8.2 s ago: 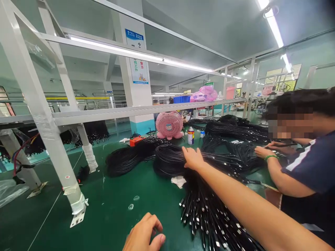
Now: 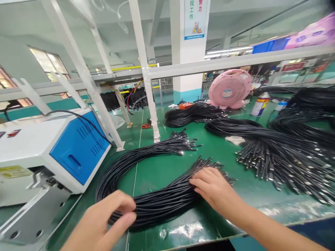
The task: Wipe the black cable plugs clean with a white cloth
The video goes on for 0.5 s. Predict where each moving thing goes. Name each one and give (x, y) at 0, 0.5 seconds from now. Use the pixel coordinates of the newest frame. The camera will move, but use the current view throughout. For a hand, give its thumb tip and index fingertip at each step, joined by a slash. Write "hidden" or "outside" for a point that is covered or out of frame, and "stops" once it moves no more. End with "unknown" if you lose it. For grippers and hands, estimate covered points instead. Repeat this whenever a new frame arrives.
left hand: (133, 207)/(132, 205) (144, 232)/(139, 200)
right hand: (198, 184)/(192, 186) (202, 186)/(201, 192)

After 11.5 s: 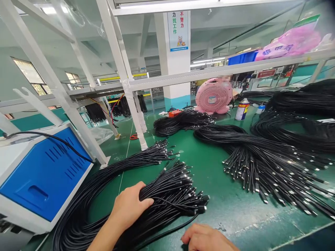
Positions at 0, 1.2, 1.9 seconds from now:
bundle of black cables: (118, 222) (108, 237) (106, 236)
white cloth: hidden (166, 220) outside
left hand: (148, 199)/(148, 193) (79, 212)/(67, 207) (148, 241)/(146, 199)
right hand: outside (162, 208)/(165, 215) outside

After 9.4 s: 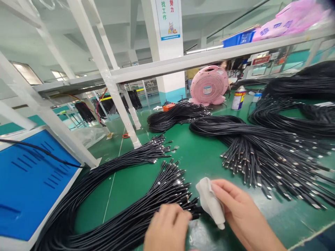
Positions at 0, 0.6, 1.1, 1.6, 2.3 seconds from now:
bundle of black cables: (118, 229) (101, 231) (99, 239) (99, 241) (114, 222)
white cloth: (210, 201) (196, 241) (186, 204) (207, 207) (193, 189)
left hand: (185, 247)/(180, 206) (154, 183)/(147, 180) (151, 225)/(156, 226) (151, 227)/(155, 220) (164, 208)/(165, 198)
right hand: (208, 183)/(205, 189) (187, 225)/(194, 231) (183, 187)/(187, 199) (203, 188)/(199, 190) (198, 176)/(191, 178)

